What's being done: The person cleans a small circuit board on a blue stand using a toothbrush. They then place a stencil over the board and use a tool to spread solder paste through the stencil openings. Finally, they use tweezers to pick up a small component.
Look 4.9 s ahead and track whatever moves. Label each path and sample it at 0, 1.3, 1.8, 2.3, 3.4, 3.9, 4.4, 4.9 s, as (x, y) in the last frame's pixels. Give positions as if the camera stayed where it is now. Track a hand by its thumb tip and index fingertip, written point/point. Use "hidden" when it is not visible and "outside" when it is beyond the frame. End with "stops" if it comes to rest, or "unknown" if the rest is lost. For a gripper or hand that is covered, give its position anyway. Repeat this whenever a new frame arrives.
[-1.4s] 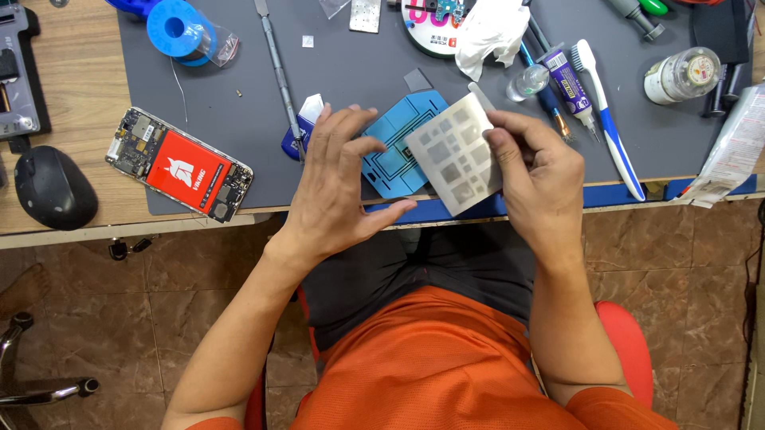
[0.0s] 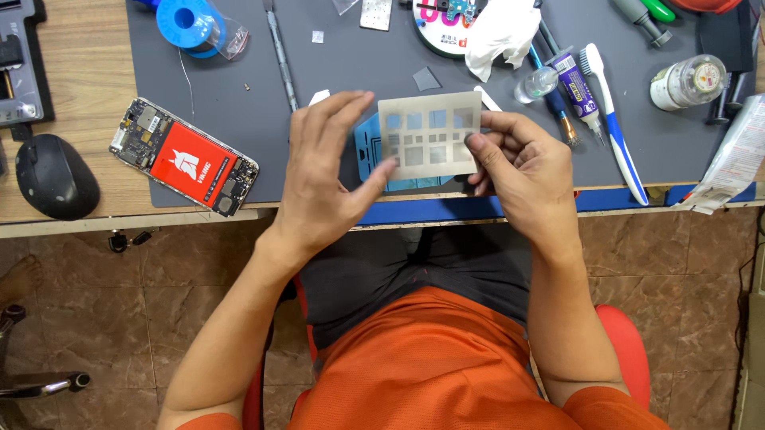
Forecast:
metal reballing stencil: (430, 136) (426, 130) (427, 131) (423, 130) (423, 129) (426, 130) (437, 124) (421, 97)
blue octagonal stand: (409, 148) (409, 148) (409, 148) (409, 148) (409, 148) (409, 148) (409, 148) (392, 118)
left hand: (391, 162)/(369, 95) (408, 188)/(386, 161) (401, 187)/(395, 160) (402, 187)/(397, 160) (401, 184)/(401, 159) (411, 186)/(381, 103) (410, 189)/(367, 100) (387, 144)/(357, 84)
right hand: (472, 137)/(473, 119) (465, 131)/(471, 118) (467, 128)/(469, 118) (463, 128)/(469, 110) (452, 134)/(473, 115) (455, 136)/(478, 117) (470, 132)/(493, 111) (458, 104)/(483, 84)

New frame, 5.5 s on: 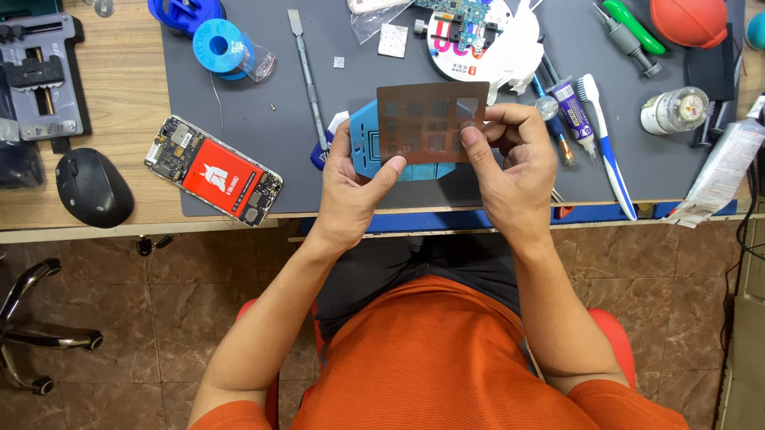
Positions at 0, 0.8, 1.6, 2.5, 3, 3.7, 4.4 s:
metal reballing stencil: (430, 123) (428, 125) (428, 129) (439, 139) (447, 144) (436, 143) (449, 158)
blue octagonal stand: (405, 139) (404, 140) (403, 142) (409, 154) (419, 159) (412, 162) (419, 173)
left hand: (401, 158)/(377, 112) (394, 153)/(381, 119) (395, 153)/(383, 120) (407, 169)/(387, 134) (413, 173)/(397, 148) (414, 168)/(397, 147) (417, 182)/(408, 163)
right hand: (466, 129)/(483, 112) (426, 146)/(489, 75) (418, 148)/(481, 76) (440, 169)/(483, 112) (433, 170)/(487, 99) (448, 208)/(477, 172) (437, 181)/(492, 100)

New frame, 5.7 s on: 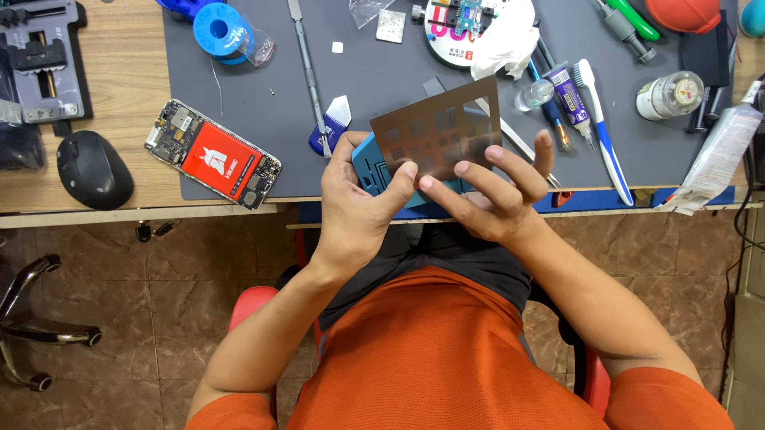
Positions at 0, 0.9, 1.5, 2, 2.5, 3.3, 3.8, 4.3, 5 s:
blue octagonal stand: (405, 160) (409, 161) (409, 161) (411, 153) (409, 148) (407, 138) stops
left hand: (403, 165)/(385, 148) (411, 167)/(390, 159) (410, 163)/(393, 155) (405, 155)/(393, 136) (406, 162)/(392, 131) (402, 153)/(385, 114) (399, 150)/(384, 111) (401, 144)/(386, 99) (398, 146)/(385, 103)
right hand: (431, 186)/(423, 183) (432, 160)/(471, 86) (430, 155)/(458, 120) (429, 144)/(455, 113) (428, 154)/(454, 110) (430, 131)/(453, 95) (471, 112)/(486, 86) (468, 115)/(483, 92) (467, 119)/(486, 93)

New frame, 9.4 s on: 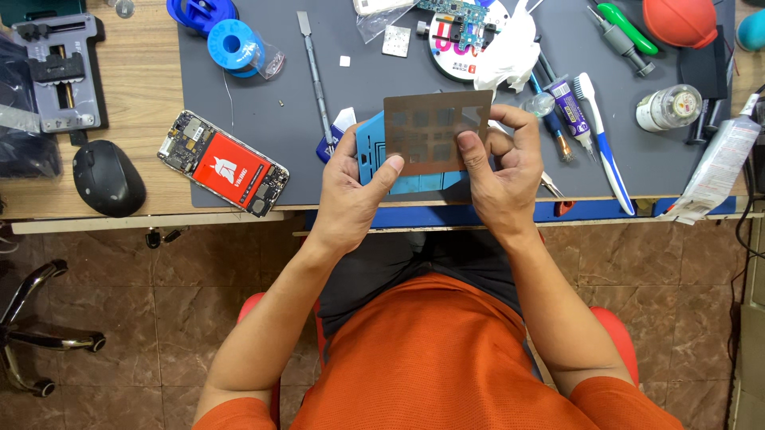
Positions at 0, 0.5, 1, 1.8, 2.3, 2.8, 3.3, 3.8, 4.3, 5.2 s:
metal reballing stencil: (436, 134) (437, 134) (431, 129) (433, 129) (435, 131) (448, 131) (443, 131) (441, 140) (445, 141) (448, 145)
blue octagonal stand: (410, 150) (410, 151) (406, 148) (406, 154) (412, 156) (424, 154) (422, 155) (420, 165) (423, 164) (430, 165)
left hand: (400, 157)/(386, 119) (399, 157)/(388, 119) (396, 156)/(383, 120) (399, 164)/(384, 127) (409, 164)/(396, 132) (405, 185)/(373, 130) (401, 174)/(420, 166) (399, 178)/(414, 173) (404, 176)/(420, 169) (420, 164)/(424, 163)
right hand: (465, 135)/(484, 109) (465, 137)/(483, 111) (480, 152)/(500, 123) (425, 158)/(473, 105) (428, 162)/(474, 115) (439, 159)/(484, 115) (438, 160)/(473, 123) (434, 167)/(465, 132) (436, 169)/(466, 136) (455, 204)/(443, 160)

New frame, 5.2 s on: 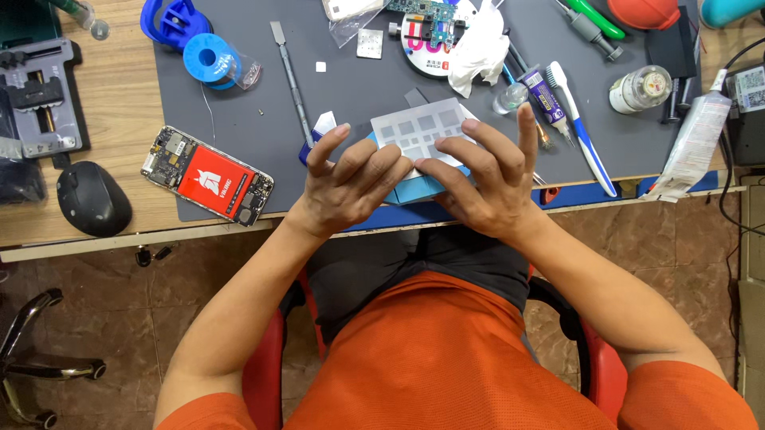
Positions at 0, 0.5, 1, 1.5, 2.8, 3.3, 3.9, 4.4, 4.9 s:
blue octagonal stand: (409, 161) (404, 145) (399, 150) (400, 153) stops
left hand: (397, 160)/(402, 159) (386, 139)/(396, 142) (395, 155)/(387, 152) (392, 165)/(390, 154) (403, 203)/(394, 158) (393, 199)/(394, 158) (391, 192)/(396, 158) stops
right hand: (435, 196)/(420, 155) (414, 154)/(419, 142) (401, 162)/(412, 146) (402, 162)/(411, 151) (419, 190)/(407, 160) (405, 206)/(407, 160) (410, 196)/(410, 158) (408, 195)/(405, 160) (406, 194)/(404, 157)

